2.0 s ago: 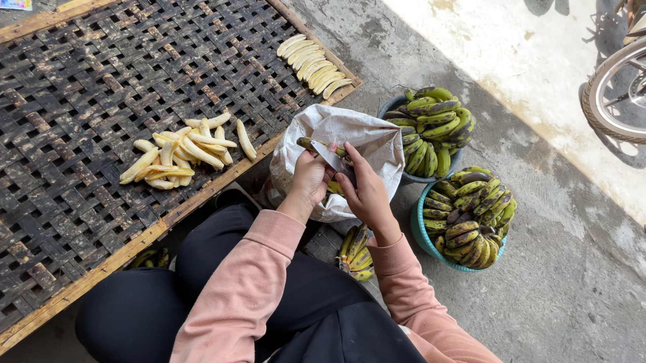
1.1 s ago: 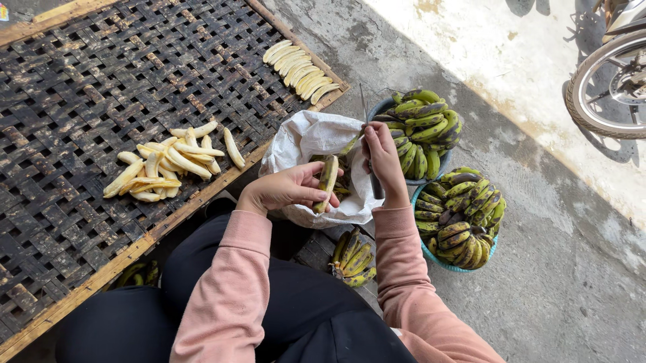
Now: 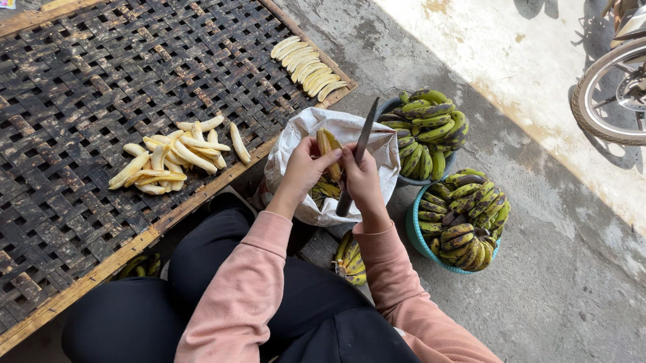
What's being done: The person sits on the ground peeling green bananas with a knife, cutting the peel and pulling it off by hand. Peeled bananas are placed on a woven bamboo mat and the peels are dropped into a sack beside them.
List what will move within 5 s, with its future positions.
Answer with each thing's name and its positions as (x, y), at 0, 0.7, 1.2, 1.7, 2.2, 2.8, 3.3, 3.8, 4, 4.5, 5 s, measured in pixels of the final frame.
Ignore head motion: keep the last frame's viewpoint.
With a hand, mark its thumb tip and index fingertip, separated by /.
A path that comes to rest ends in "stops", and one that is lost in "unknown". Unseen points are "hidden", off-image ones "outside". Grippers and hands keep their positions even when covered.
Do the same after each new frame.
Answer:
kitchen knife: (358, 155) (381, 160) (307, 184) (302, 178) hidden hidden (414, 188) (368, 231) (367, 245) (366, 249) (408, 235)
small banana: (329, 154) (308, 148) (288, 153) (294, 155) (300, 157) (287, 148) (150, 143) (161, 163) stops
small bunch of yellow-green bananas: (349, 260) (349, 260) (349, 260) (349, 260) (349, 260) (349, 260) (349, 260) (350, 260) (348, 260) (356, 270) (366, 254)
wide banana peel: hidden (355, 151) hidden hidden hidden hidden (319, 184) stops
left hand: (338, 151)/(330, 145) (301, 126)/(309, 120) (276, 133)/(290, 131) (283, 131)/(294, 129) (289, 132)/(301, 131) (287, 119)/(299, 121) (167, 109)/(156, 120) (312, 129)/(311, 118) (319, 133)/(318, 122) (334, 146)/(334, 134) (372, 244)/(376, 216)
right hand: (346, 149)/(342, 152) (370, 148)/(367, 147) (317, 193)/(307, 166) (316, 188)/(305, 159) (313, 174)/(308, 144) (309, 149)/(304, 117) (409, 200)/(425, 181) (342, 233)/(356, 215) (347, 249)/(355, 229) (356, 265)/(371, 262) (383, 236)/(395, 233)

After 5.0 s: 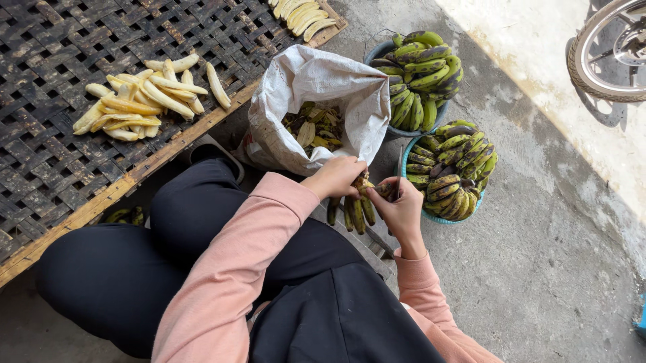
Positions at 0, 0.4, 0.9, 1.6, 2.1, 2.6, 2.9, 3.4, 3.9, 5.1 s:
kitchen knife: (395, 188) (379, 170) (413, 157) (341, 104) (339, 82) (349, 137) (347, 117) (400, 79) (350, 96) (362, 98)
small banana: hidden (368, 188) (383, 168) (322, 91) (332, 92) (276, 62) (302, 84) (332, 101) (323, 86) (311, 88)
small bunch of yellow-green bananas: (353, 205) (352, 207) (333, 198) stops
left hand: (360, 198)/(364, 170) (357, 198)/(354, 186) (323, 206)/(323, 190) (325, 101)/(320, 78) (323, 97)/(328, 80) (265, 63)/(263, 44) (304, 81)/(300, 72) (325, 100)/(336, 87) (315, 87)/(319, 79) (310, 76)/(315, 74)
right hand: (370, 188)/(382, 186) (366, 183)/(380, 184) (381, 164)/(391, 161) (343, 112)/(355, 79) (343, 92)/(342, 84) (358, 110)/(340, 115) (326, 119)/(339, 101) (385, 66)/(383, 67) (334, 86)/(334, 86) (351, 86)/(346, 89)

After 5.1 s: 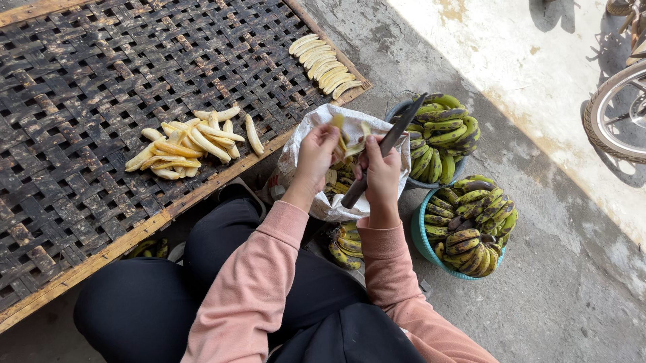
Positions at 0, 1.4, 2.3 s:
kitchen knife: (384, 149) (306, 166) hidden
small banana: (336, 138) (292, 136) (305, 144)
left hand: (336, 127)/(340, 125) (269, 115)/(288, 108) (288, 116)/(301, 112)
right hand: (374, 138)/(369, 141) (317, 179)/(308, 148) (313, 163)/(309, 132)

